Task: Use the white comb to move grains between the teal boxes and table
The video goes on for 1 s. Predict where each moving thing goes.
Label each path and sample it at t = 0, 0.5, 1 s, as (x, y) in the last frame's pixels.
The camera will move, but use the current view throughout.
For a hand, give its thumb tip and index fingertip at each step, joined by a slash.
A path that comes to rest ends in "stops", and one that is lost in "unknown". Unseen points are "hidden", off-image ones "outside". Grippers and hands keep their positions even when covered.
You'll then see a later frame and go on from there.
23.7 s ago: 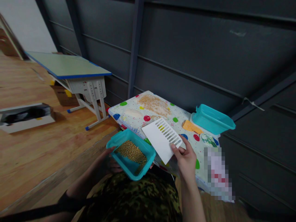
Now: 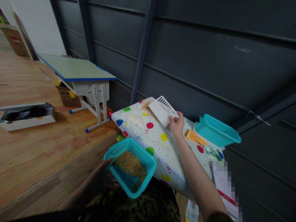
right hand: (167, 115)/(171, 111) (165, 114)/(165, 109) (172, 114)/(174, 110)

